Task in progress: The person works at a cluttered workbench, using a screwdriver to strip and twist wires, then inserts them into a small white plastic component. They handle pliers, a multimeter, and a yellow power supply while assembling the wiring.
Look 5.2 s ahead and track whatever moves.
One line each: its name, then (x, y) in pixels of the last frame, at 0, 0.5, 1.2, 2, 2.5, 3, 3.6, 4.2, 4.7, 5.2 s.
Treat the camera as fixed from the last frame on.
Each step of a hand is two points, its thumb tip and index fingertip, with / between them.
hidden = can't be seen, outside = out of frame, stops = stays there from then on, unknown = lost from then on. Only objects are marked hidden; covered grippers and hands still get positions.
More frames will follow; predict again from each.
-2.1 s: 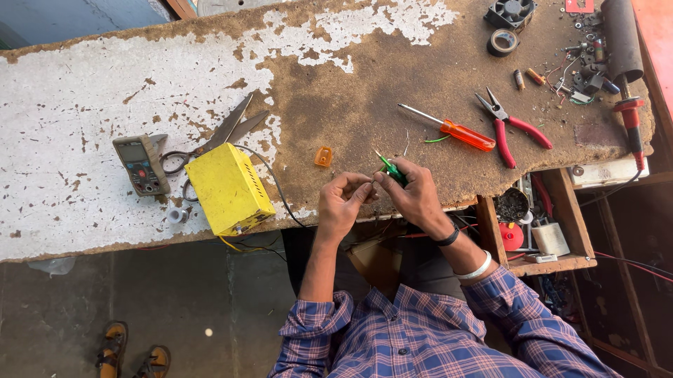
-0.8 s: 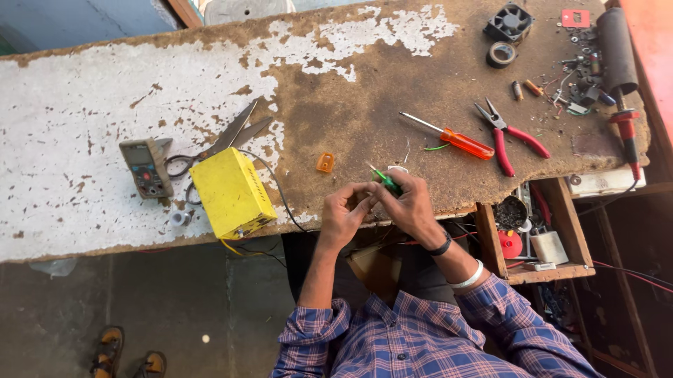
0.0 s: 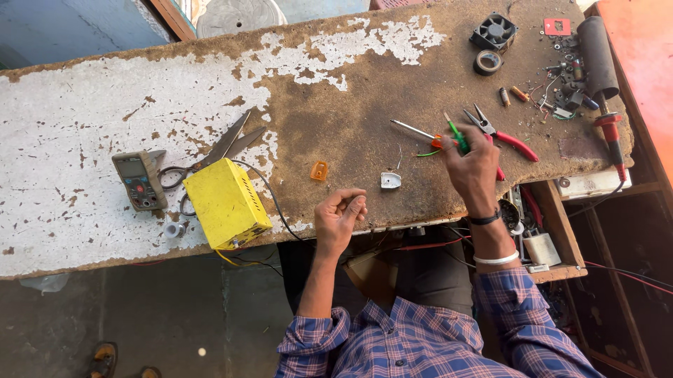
small green screwdriver: (456, 134) (373, 196) (370, 184) (383, 195) (381, 201) (383, 245) (386, 244) (393, 232) (388, 235) (385, 232)
black power cable: (280, 212) (280, 212) (280, 212) (283, 222) (314, 236) (274, 238) (277, 269) (285, 278) (283, 269) (283, 270)
left hand: (362, 200)/(364, 193) (361, 198)/(361, 182) (364, 195)/(352, 174) (312, 251)/(318, 249) (353, 265)/(353, 267) (321, 242)/(340, 238) (390, 263)/(387, 251) (385, 246)/(378, 240) (366, 239)/(365, 242) (368, 243)/(366, 236)
right hand: (445, 137)/(450, 133) (365, 197)/(368, 185) (368, 189)/(372, 182) (379, 194)/(378, 189) (374, 200)/(374, 195) (378, 255)/(362, 246) (386, 252)/(381, 239) (384, 241)/(380, 236) (377, 242)/(377, 241) (373, 241)/(373, 237)

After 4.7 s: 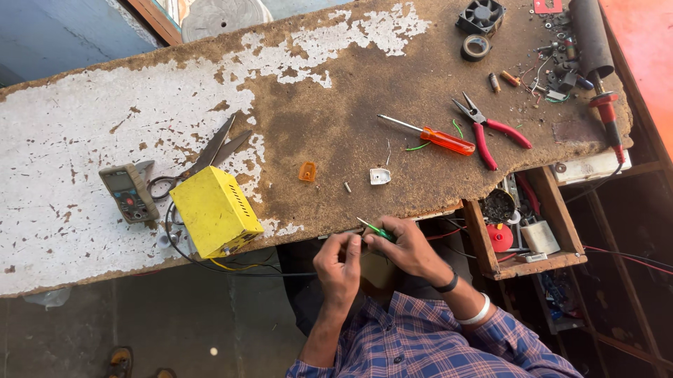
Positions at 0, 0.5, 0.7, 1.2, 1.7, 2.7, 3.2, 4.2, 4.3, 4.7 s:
small green screwdriver: (377, 231) (375, 229) (378, 229) (369, 214) (365, 240) (395, 229) (369, 229) (378, 222) (379, 225) (370, 213)
left hand: (356, 237)/(355, 240) (358, 241)/(356, 235) (357, 238)/(354, 243) (344, 232)/(346, 245) (344, 241)/(341, 253) (326, 246)/(333, 248) (337, 247)/(343, 246) (366, 252)/(351, 253) (366, 253)/(351, 253) (334, 247)/(331, 248)
right hand: (367, 239)/(368, 238) (363, 239)/(363, 234) (367, 236)/(365, 232) (364, 220)/(362, 224) (360, 249)/(353, 230) (371, 236)/(369, 225) (350, 237)/(352, 235) (376, 238)/(361, 241) (374, 242)/(365, 245) (351, 221)/(351, 215)

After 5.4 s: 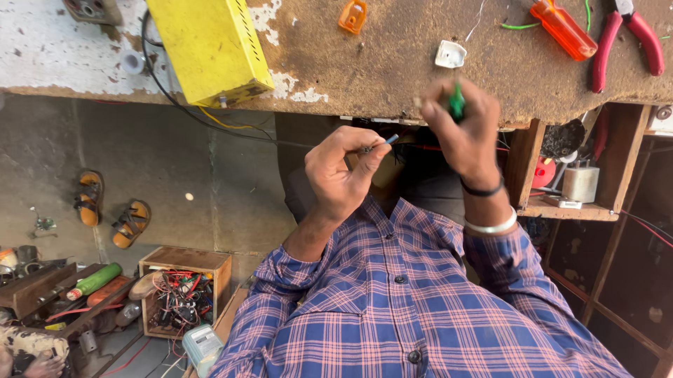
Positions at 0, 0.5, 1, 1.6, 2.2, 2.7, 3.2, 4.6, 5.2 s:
small green screwdriver: (456, 102) (455, 142) (446, 149) (441, 149) (446, 140) (447, 93) (479, 88) (421, 100) (438, 91)
black power cable: (276, 142) (284, 147) (282, 153) (281, 151) (280, 153) (277, 134) (285, 136) (278, 135) (282, 126)
small metal plug pin: (419, 103) (415, 142) (406, 149) (401, 150) (404, 144) (402, 111) (398, 105) (395, 106) (400, 103)
left hand: (385, 147)/(375, 143) (382, 147)/(378, 160) (384, 149)/(377, 161) (382, 148)/(379, 160) (398, 157)/(395, 142) (401, 120)/(392, 117) (394, 117)/(391, 111) (392, 118)/(388, 109) (402, 110)/(394, 108)
right hand: (423, 102)/(426, 99) (419, 146)/(430, 137) (414, 152)/(422, 143) (407, 151)/(418, 142) (408, 143)/(419, 135) (435, 110)/(451, 96) (462, 95)/(467, 69) (403, 104)/(419, 60) (413, 98)/(428, 41)

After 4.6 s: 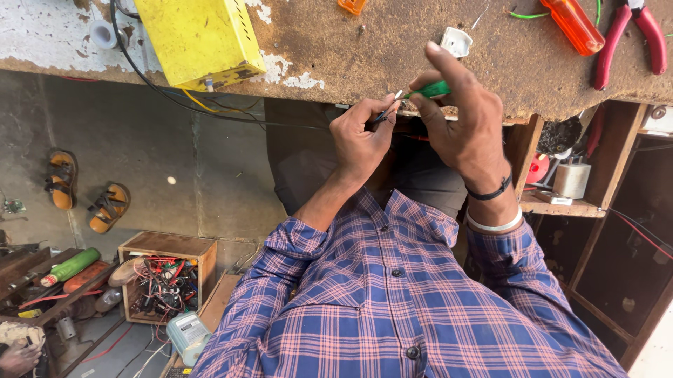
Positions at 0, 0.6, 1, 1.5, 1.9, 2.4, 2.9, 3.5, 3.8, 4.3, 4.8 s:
small green screwdriver: (431, 90) (452, 81) (466, 92) (446, 90) (442, 96) (424, 93) (439, 92) (449, 99) (451, 103) (434, 96) (441, 100)
black power cable: (273, 123) (278, 114) (287, 119) (279, 124) (281, 126) (278, 125) (287, 118) (287, 125) stops
small metal plug pin: (397, 96) (406, 93) (411, 91) (398, 94) (397, 97) (394, 100) (404, 99) (409, 100) (405, 103) hidden hidden
left hand: (395, 108)/(391, 99) (406, 100)/(398, 97) (411, 102)/(404, 96) (396, 106)/(392, 97) (396, 108)/(391, 101) (396, 108)/(389, 103) (406, 105)/(397, 101) (411, 111)/(401, 107) (409, 111)/(400, 105) (409, 112)/(395, 115) (408, 111)/(393, 115)
right hand: (410, 94)/(432, 47) (421, 88)/(443, 26) (440, 101)/(490, 34) (420, 95)/(477, 35) (419, 104)/(462, 44) (411, 103)/(415, 59) (427, 107)/(428, 41) (428, 112)/(457, 42) (426, 113)/(442, 47) (415, 111)/(427, 46) (413, 111)/(439, 45)

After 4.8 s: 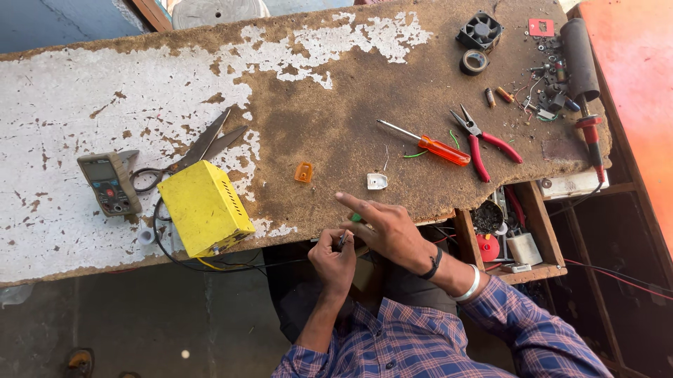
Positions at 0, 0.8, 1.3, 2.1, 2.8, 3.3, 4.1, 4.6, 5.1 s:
small green screwdriver: (355, 218) (351, 220) (315, 191) stops
small metal plug pin: hidden hidden hidden hidden (355, 244) (358, 252) (356, 251) (361, 238) (369, 229)
left hand: (352, 229)/(344, 234) (351, 229)/(344, 234) (349, 227)/(342, 229) (357, 246)/(358, 247) (352, 249)/(353, 251) (356, 259)/(354, 260) (361, 257)/(352, 256) (355, 245)/(349, 235) (349, 243)/(349, 239)
right hand: (346, 230)/(340, 190) (346, 229)/(336, 194) (349, 228)/(345, 215) (365, 246)/(366, 237) (360, 251)/(362, 243) (366, 257)/(364, 253) (366, 251)/(358, 249) (360, 245)/(354, 242) (364, 233)/(360, 235)

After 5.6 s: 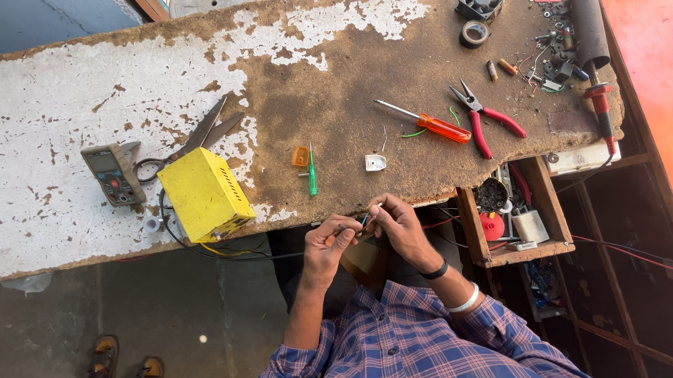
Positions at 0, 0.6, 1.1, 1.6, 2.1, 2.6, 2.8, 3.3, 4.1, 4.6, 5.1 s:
small metal plug pin: (376, 207) (378, 208) (373, 213) (356, 218) (319, 216) (314, 222) (319, 222) (324, 220) (332, 216) stops
left hand: (353, 231)/(358, 225) (364, 229)/(364, 221) (360, 230)/(362, 221) (353, 223)/(354, 217) (334, 223)/(349, 227) (329, 225)/(341, 222) (339, 225)/(346, 218) (364, 238)/(345, 248) (357, 238)/(355, 243) stops
right hand: (373, 206)/(368, 211) (374, 213)/(363, 194) (368, 226)/(359, 243) (353, 235)/(353, 250) (351, 244)/(360, 261) (355, 236)/(350, 234) (365, 236)/(361, 233) (371, 233)/(369, 226) (370, 229)/(366, 229) (363, 232)/(360, 224) (364, 236)/(362, 229)

